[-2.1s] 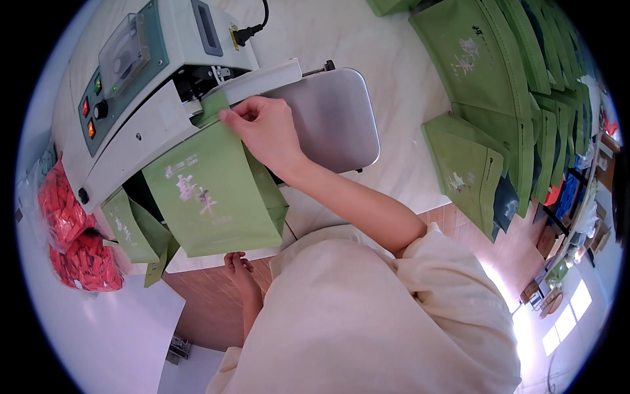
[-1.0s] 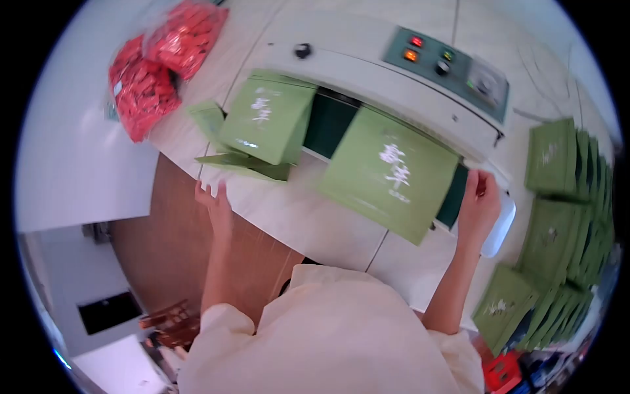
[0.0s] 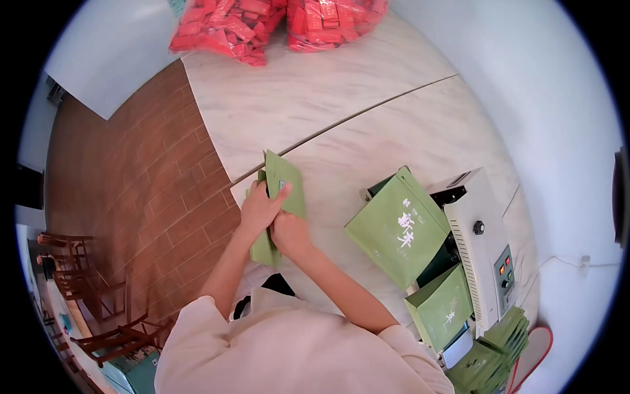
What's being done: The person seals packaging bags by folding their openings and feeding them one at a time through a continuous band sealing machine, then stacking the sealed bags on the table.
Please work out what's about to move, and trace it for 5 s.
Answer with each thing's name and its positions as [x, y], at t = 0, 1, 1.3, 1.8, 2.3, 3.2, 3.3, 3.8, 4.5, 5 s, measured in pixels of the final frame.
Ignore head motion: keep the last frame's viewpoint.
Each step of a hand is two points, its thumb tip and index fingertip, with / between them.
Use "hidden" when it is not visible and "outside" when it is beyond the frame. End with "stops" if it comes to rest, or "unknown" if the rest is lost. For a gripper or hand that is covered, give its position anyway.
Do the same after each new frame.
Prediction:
green pouch bag: [285, 195] [283, 73] [297, 60] [297, 60] hidden hidden hidden hidden hidden hidden
green pouch bag: [399, 227] [366, 246] [340, 207] [284, 126] [297, 102] [307, 112] stops
green pouch bag: outside outside outside outside outside [439, 393] [437, 391] [408, 381] stops
left hand: [281, 187]/[273, 192] [252, 58]/[249, 43] [314, 180]/[311, 184] [272, 101]/[266, 101] [326, 121]/[331, 108] [453, 387]/[469, 388] [450, 386]/[463, 387] [398, 391]/[403, 390] [418, 387]/[419, 386] [411, 386]/[413, 385]
right hand: [275, 219]/[278, 218] [379, 279]/[384, 272] [340, 219]/[344, 231] [346, 258]/[345, 249] [410, 344]/[414, 338] outside outside outside outside outside

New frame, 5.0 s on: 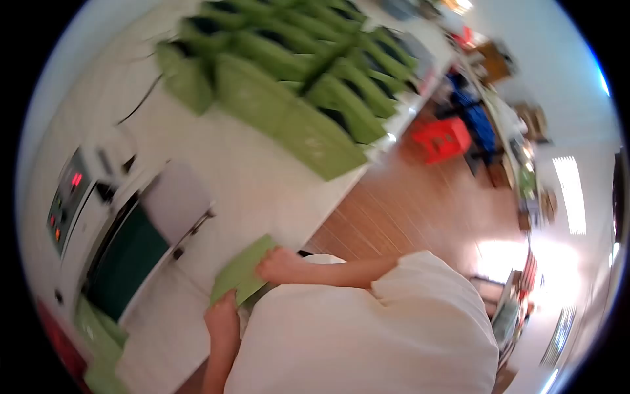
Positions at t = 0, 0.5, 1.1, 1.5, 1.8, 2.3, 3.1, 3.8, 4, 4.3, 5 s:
green pouch bag: [243, 273] [173, 246] [177, 215] [170, 221] [167, 227] [161, 237] [144, 240] [137, 248] [136, 250] [133, 257] [131, 271]
left hand: [229, 305]/[232, 293] [131, 248]/[128, 240] [125, 206]/[134, 208] [117, 221]/[124, 222] [115, 229]/[121, 229] [109, 242]/[113, 240] [130, 317]/[128, 314] [190, 307]/[189, 305] stops
right hand: [272, 275]/[270, 271] [174, 196]/[173, 192] [185, 150]/[191, 158] [172, 153]/[177, 162] [167, 159]/[171, 167] [155, 170]/[161, 178] [144, 184]/[152, 190] [135, 192]/[141, 200] [132, 195]/[138, 203] [128, 200]/[133, 209] [121, 214]/[126, 221]

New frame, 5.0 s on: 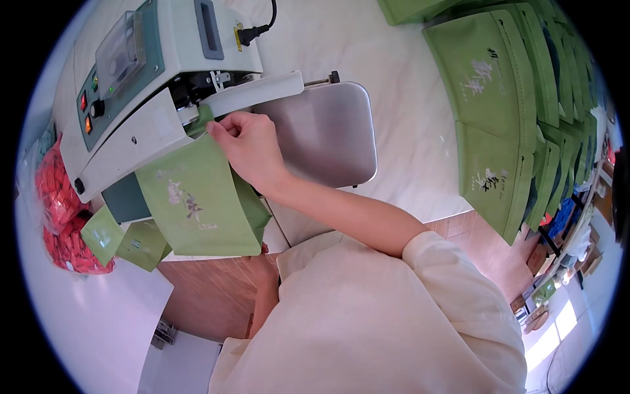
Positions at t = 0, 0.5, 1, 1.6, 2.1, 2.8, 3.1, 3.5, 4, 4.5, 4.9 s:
green pouch bag: [199, 193] [191, 200] [156, 226] stops
green pouch bag: [415, 9] [415, 9] outside [417, 323] [333, 270] [337, 261] [336, 260] [334, 247] [324, 175] [294, 172] [271, 171]
left hand: [254, 239]/[255, 235] [251, 241]/[251, 234] [259, 247]/[260, 240] [296, 292]/[261, 275] [293, 282]/[293, 285] [309, 286]/[316, 272] [307, 281]/[313, 268] [275, 237]/[269, 217] [227, 123]/[236, 123] [198, 133]/[209, 132] [179, 139]/[189, 135]
right hand: [213, 126]/[219, 137] [211, 133]/[222, 148] outside [496, 363]/[502, 373] [381, 288]/[375, 288] [367, 277]/[370, 279] [375, 269]/[376, 276] [404, 218]/[411, 205] [404, 102]/[397, 112] [366, 98]/[357, 108] [330, 97]/[329, 109]

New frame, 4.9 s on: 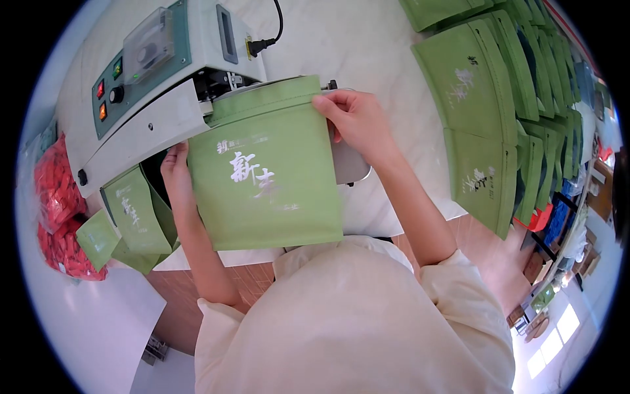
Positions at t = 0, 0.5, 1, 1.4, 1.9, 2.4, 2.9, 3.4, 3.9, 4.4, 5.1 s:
green pouch bag: [264, 167] [254, 170] [244, 173] [236, 175] [227, 179] [216, 183] [205, 189] [194, 195] [162, 201] stops
green pouch bag: [480, 182] [480, 182] [480, 182] [480, 182] [480, 182] [480, 182] [480, 182] [480, 182] [480, 182] [391, 218] [338, 247]
left hand: [181, 138]/[190, 137] [183, 184]/[178, 172] [252, 254]/[253, 249] [305, 257]/[314, 253] [308, 250]/[315, 244] [306, 249]/[313, 243] [304, 249]/[311, 242] [293, 252]/[298, 245] [310, 248]/[317, 243] [360, 246]/[385, 237] [299, 257]/[317, 243]
right hand: [316, 99]/[317, 111] [301, 104]/[310, 114] [286, 107]/[291, 118] [275, 108]/[281, 123] [260, 111]/[269, 126] [244, 118]/[252, 128] [227, 124]/[236, 133] [230, 126]/[237, 137] [502, 199]/[526, 192] [418, 261]/[418, 261] [379, 268]/[370, 260]

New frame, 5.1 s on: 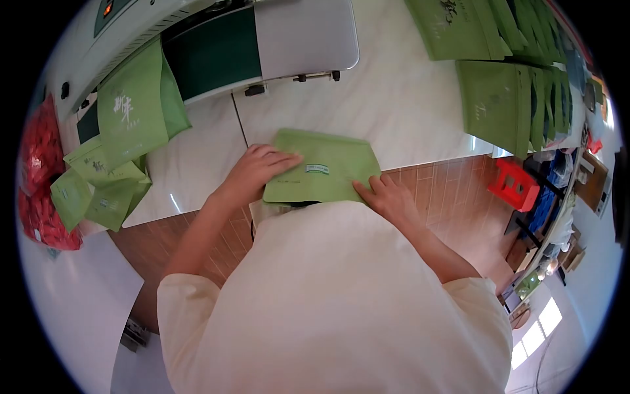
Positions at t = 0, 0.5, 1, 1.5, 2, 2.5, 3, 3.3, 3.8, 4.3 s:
green pouch bag: [321, 169] [308, 94] [309, 46] [296, 52] [268, 60] [255, 66] [246, 59] [237, 61] [224, 66] [212, 73]
left hand: [273, 174]/[296, 152] [249, 83]/[243, 72] [240, 3]/[250, 11] [224, 10]/[235, 17] [195, 23]/[205, 29] [185, 30]/[194, 36] [173, 54]/[172, 56] [182, 97]/[178, 92] [275, 129]/[283, 120] [278, 136]/[290, 128]
right hand: [372, 195]/[360, 183] [389, 70]/[389, 61] outside outside outside outside/[314, 2] outside/[302, 3] outside/[289, 4] outside/[277, 3] outside/[262, 7]

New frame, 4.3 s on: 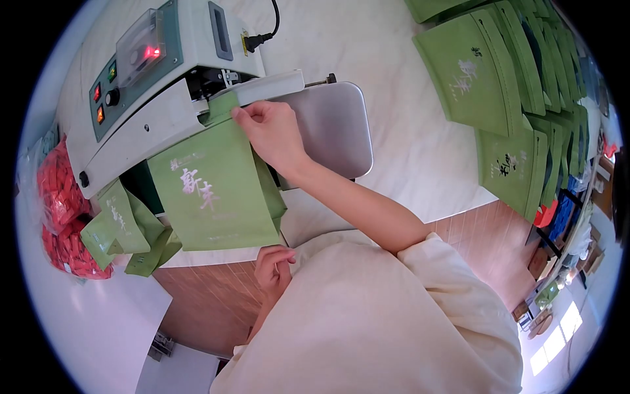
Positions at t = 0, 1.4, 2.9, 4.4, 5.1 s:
green pouch bag: hidden [94, 254] [94, 254] [94, 254] [99, 240]
green pouch bag: [152, 259] [146, 263] [81, 232] stops
green pouch bag: [126, 218] [126, 218] [112, 262] [109, 216] [92, 181]
green pouch bag: [214, 181] [202, 158] stops
left hand: [282, 254]/[291, 252] [124, 266]/[135, 264] [137, 273]/[133, 273] [113, 236]/[116, 234] [109, 240]/[113, 250]
right hand: [237, 112]/[242, 121] [134, 249]/[137, 242] [108, 265]/[115, 266] [108, 220]/[115, 206] [100, 199]/[104, 185]

